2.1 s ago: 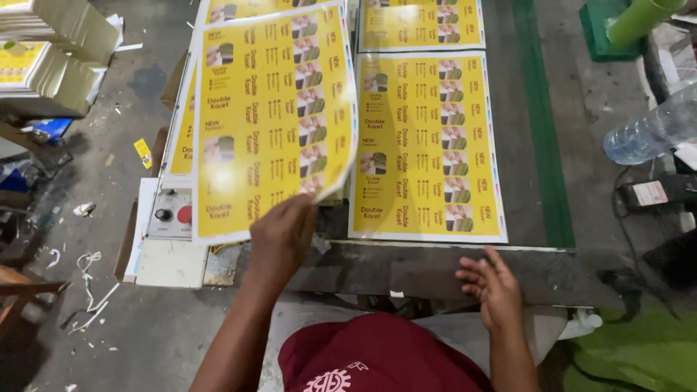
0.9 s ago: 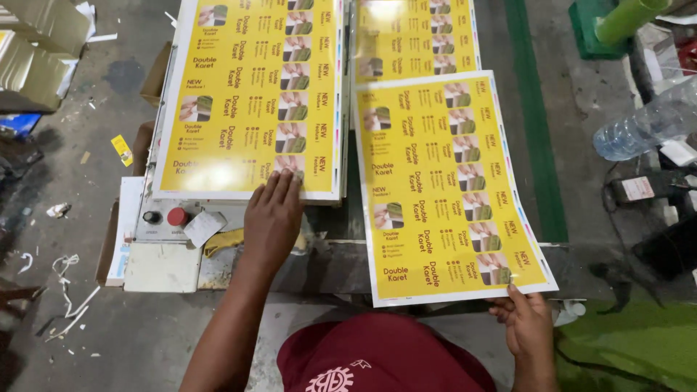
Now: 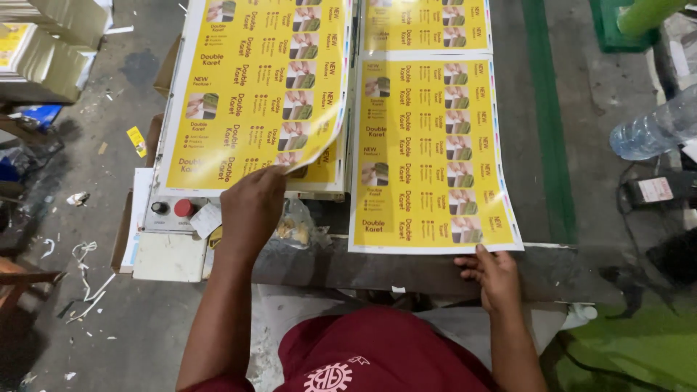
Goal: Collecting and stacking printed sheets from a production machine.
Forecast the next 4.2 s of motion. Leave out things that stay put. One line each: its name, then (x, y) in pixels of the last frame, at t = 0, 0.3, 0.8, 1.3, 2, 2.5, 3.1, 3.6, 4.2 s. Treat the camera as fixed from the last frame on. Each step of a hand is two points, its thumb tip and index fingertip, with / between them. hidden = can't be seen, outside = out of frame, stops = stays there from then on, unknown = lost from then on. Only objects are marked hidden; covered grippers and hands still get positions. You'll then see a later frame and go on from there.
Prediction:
yellow printed sheet: (430, 152) (412, 26) (412, 26) (412, 26) (412, 26) (412, 26) (412, 26) hidden hidden
yellow printed sheet: (261, 85) (275, 112) (352, 184) (431, 184) (433, 193) (429, 146) stops
yellow printed sheet: hidden hidden (223, 111) (223, 111) (254, 105) (250, 106) (336, 185) (440, 187) (439, 204)
yellow printed sheet: hidden hidden hidden hidden hidden hidden (213, 113) (213, 113) (263, 100)
left hand: (282, 176)/(283, 171) (319, 206)/(319, 196) (411, 272)/(407, 247) (318, 210)/(288, 171) (293, 203)/(290, 185) (254, 171)/(256, 163) (424, 286)/(418, 253) (305, 215)/(294, 183) (298, 195)/(286, 195)
right hand: (481, 249)/(481, 241) (472, 260)/(471, 242) (449, 264)/(442, 251) (520, 284)/(515, 272) (492, 287)/(489, 279) (479, 250)/(486, 236) (448, 263)/(442, 250) (519, 288)/(516, 275) (499, 298)/(497, 286)

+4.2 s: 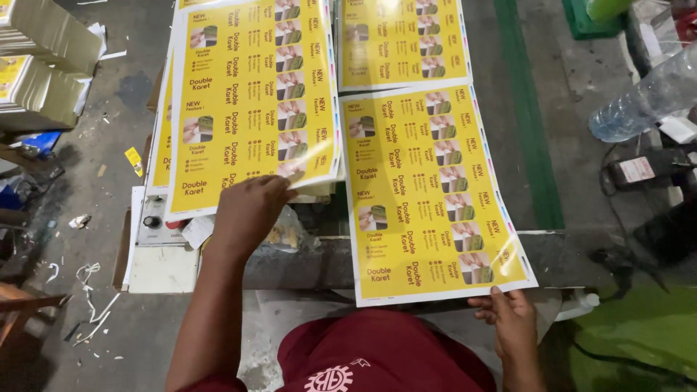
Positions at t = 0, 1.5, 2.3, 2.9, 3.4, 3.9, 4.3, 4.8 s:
yellow printed sheet: (427, 194) (379, 24) (379, 24) (379, 24) (379, 24) (379, 24) (379, 24) hidden
yellow printed sheet: (254, 100) (399, 165) (439, 189) (401, 152) (370, 9) stops
yellow printed sheet: hidden (258, 113) (259, 102) (244, 107) (211, 107) (348, 173) (451, 184) (428, 189)
yellow printed sheet: hidden hidden (323, 184) (323, 184) (323, 184) (323, 184) (323, 184) (251, 109)
left hand: (292, 192)/(279, 193) (359, 217)/(357, 199) (277, 173)/(274, 176) (283, 191)/(286, 186) (290, 191)/(291, 190) (414, 279)/(410, 255) (312, 227)/(295, 191) (273, 206)/(269, 199)
right hand: (495, 291)/(492, 280) (494, 259)/(493, 249) (498, 285)/(491, 283) (477, 229)/(475, 227) (465, 225)/(465, 211) (445, 251)/(441, 239) (517, 281)/(512, 269) (488, 281)/(483, 273)

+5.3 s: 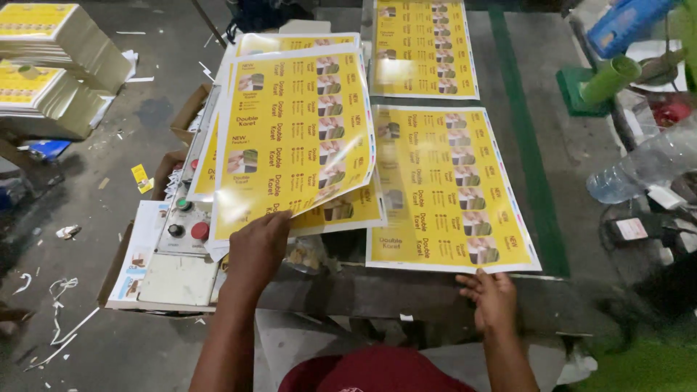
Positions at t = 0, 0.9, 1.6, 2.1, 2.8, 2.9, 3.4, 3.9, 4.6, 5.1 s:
yellow printed sheet: (446, 185) (459, 95) (459, 95) (459, 95) (459, 95) (459, 95) (459, 95) hidden hidden hidden
yellow printed sheet: (292, 136) (311, 116) (466, 217) (446, 208) (453, 43) stops
yellow printed sheet: (346, 209) (346, 209) (346, 209) (289, 138) (336, 188) (363, 211) (483, 243) (477, 260) (477, 88) (477, 88)
yellow printed sheet: hidden hidden hidden hidden (225, 181) (225, 181) (225, 181) (298, 148) (271, 149) (371, 213)
left hand: (286, 226)/(287, 214) (327, 230)/(326, 217) (350, 245)/(340, 201) (293, 223)/(293, 214) (348, 267)/(353, 249) (377, 292)/(382, 271) (338, 256)/(327, 212) (300, 240)/(300, 225) (269, 218)/(267, 210) (414, 322)/(419, 294)
right hand: (481, 271)/(480, 262) (438, 235)/(437, 221) (498, 310)/(491, 306) (470, 284)/(463, 275) (423, 283)/(417, 261) (420, 291)/(408, 271) (515, 322)/(508, 317) (498, 336)/(488, 332) (481, 280)/(482, 267) (433, 295)/(426, 287)

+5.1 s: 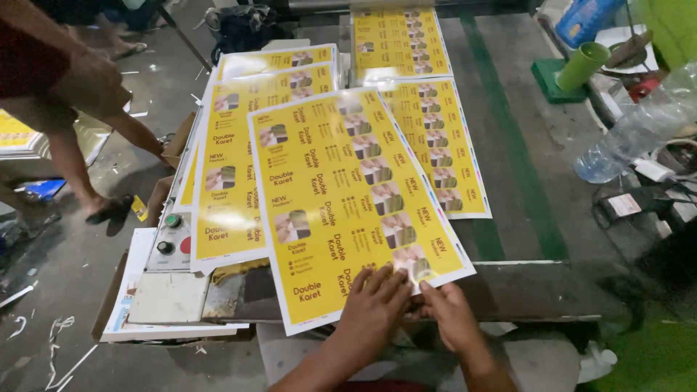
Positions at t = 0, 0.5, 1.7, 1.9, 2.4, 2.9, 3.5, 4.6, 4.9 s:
yellow printed sheet: (351, 205) (441, 222) (425, 195) (423, 176) (405, 78) stops
yellow printed sheet: (229, 174) (229, 174) (266, 158) (261, 158) (315, 180) (416, 207) (431, 226) (384, 43) (384, 43)
yellow printed sheet: hidden hidden (331, 220) (331, 220) (331, 220) (331, 220) (264, 164) (345, 203) (408, 224)
left hand: (405, 310)/(407, 282) (309, 258)/(301, 221) (285, 247)/(284, 234) (274, 238)/(277, 226) (368, 274)/(369, 256) (335, 253)/(329, 234) (283, 231)/(281, 218) (399, 295)/(391, 265) (321, 212)/(299, 181)
right hand: (425, 287)/(419, 281) (522, 316)/(518, 307) (478, 275)/(476, 268) (469, 241)/(468, 236) (412, 286)/(403, 265) (489, 297)/(486, 284) (496, 324)/(488, 320) (451, 281)/(446, 268) (505, 308)/(502, 294)

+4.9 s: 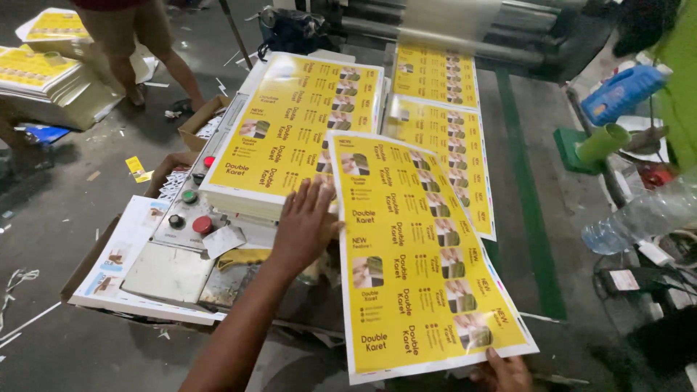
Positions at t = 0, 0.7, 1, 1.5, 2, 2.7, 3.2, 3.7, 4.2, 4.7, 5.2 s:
yellow printed sheet: (419, 250) (456, 272) (444, 239) (458, 115) (458, 115) (458, 115) (458, 115) (458, 115) (458, 115) (458, 115) hidden
yellow printed sheet: (294, 125) (328, 142) (327, 152) (344, 170) (406, 218) (478, 267) (463, 250) (462, 125) stops
yellow printed sheet: hidden hidden (327, 71) (327, 71) (327, 71) (318, 138) (318, 152) (316, 174) (380, 225) (438, 263) (461, 272)
yellow printed sheet: hidden hidden hidden hidden hidden hidden hidden (316, 123) (316, 123) (316, 123) (326, 145)
left hand: (340, 222)/(327, 188) (309, 218)/(310, 207) (309, 237)/(312, 227) (332, 266)/(339, 248) (399, 315)/(398, 283) (304, 227)/(309, 208) (307, 228)/(306, 220) (313, 260)/(318, 244) (425, 341)/(425, 312) (324, 218)/(299, 185) (301, 209)/(299, 207)
right hand: (492, 351)/(491, 337) outside/(513, 382) (487, 354)/(480, 352) (470, 341)/(467, 325) (443, 321)/(434, 314) outside/(518, 382) (488, 374)/(481, 374) (491, 340)/(494, 325) (431, 326)/(427, 309) (496, 371)/(490, 363) (508, 386)/(503, 379)

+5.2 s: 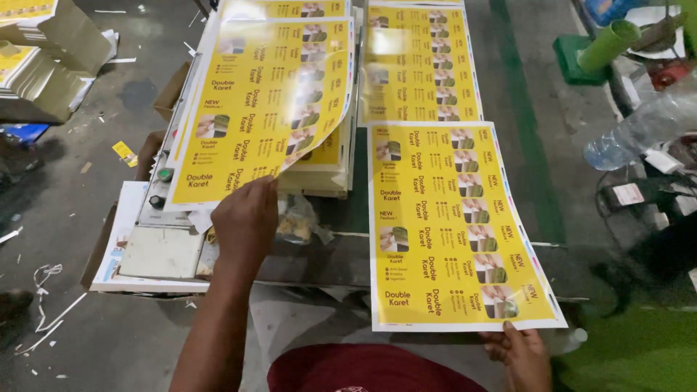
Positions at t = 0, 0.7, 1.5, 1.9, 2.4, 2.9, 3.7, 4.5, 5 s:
yellow printed sheet: (452, 223) (426, 175) (421, 57) (421, 57) (421, 57) (421, 57) (421, 57) hidden hidden
yellow printed sheet: (267, 109) (248, 144) (358, 193) (416, 208) (455, 224) (427, 193) (419, 56) stops
yellow printed sheet: hidden (261, 43) (261, 43) (261, 43) (279, 92) (250, 101) (311, 187) (454, 219) (429, 206)
yellow printed sheet: hidden hidden hidden hidden hidden hidden (240, 78) (240, 78) (260, 95)
left hand: (269, 183)/(267, 181) (279, 231)/(277, 224) (407, 295)/(403, 275) (311, 194)/(299, 169) (292, 185)/(286, 166) (288, 185)/(286, 172) (407, 290)/(398, 267) (307, 193)/(285, 159) (287, 181)/(284, 179)
right hand: (508, 325)/(504, 318) (481, 269)/(476, 262) (430, 283)/(421, 274) (488, 301)/(479, 294) (517, 323)/(510, 318) (482, 285)/(479, 280) (424, 280)/(410, 271) (519, 325)/(517, 313) (491, 310)/(484, 309)

